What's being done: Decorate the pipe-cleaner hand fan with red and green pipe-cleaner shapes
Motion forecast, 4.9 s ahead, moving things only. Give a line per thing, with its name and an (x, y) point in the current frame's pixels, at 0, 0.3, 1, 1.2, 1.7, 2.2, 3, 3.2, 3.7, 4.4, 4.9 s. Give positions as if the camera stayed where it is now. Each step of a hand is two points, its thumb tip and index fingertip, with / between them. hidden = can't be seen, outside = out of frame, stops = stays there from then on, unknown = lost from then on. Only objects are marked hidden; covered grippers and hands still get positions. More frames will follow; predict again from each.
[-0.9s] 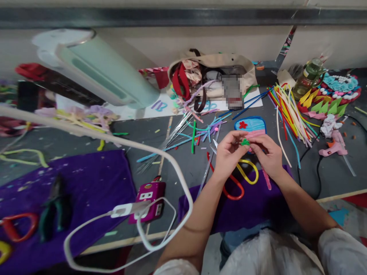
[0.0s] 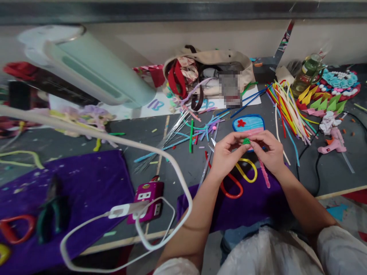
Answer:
right hand: (252, 143)/(248, 141) (252, 143)/(249, 141) (251, 145)/(248, 142) (251, 147)/(249, 143) (251, 147)/(250, 144) (251, 146)/(251, 145) (252, 145)/(252, 144) (253, 145)/(253, 143) stops

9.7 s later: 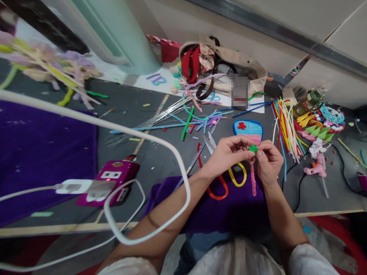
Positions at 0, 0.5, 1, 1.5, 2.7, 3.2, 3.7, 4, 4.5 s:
small green pipe-cleaner flower: (253, 149) (254, 149) (253, 149) (252, 148) (246, 146) stops
left hand: (258, 155)/(255, 147) (258, 154)/(255, 148) (258, 155)/(255, 148) (257, 155)/(252, 147) (250, 150)/(246, 145) stops
right hand: (257, 151)/(258, 151) (258, 151)/(257, 151) (257, 151)/(257, 151) (257, 150)/(256, 150) (250, 148)/(249, 149) (249, 148)/(249, 149) (251, 147)/(250, 148) (251, 147)/(250, 149) (252, 147)/(252, 144)

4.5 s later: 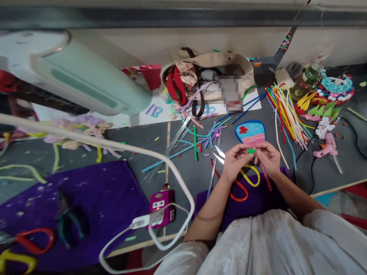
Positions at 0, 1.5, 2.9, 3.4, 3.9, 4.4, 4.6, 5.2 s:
right hand: (257, 152)/(256, 148) (254, 152)/(253, 144) (254, 153)/(251, 152) (255, 155)/(255, 151) (254, 156)/(253, 154) (256, 157)/(251, 154) stops

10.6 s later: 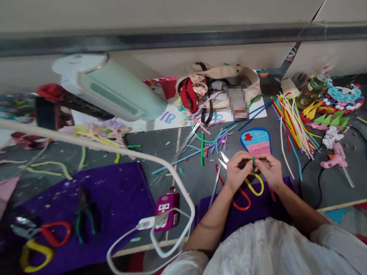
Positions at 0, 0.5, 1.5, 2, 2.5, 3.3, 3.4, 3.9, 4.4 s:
right hand: (255, 161)/(255, 160) (255, 161)/(255, 160) (255, 161)/(255, 160) (255, 161)/(255, 160) (255, 161)/(255, 160) (255, 166)/(250, 156) stops

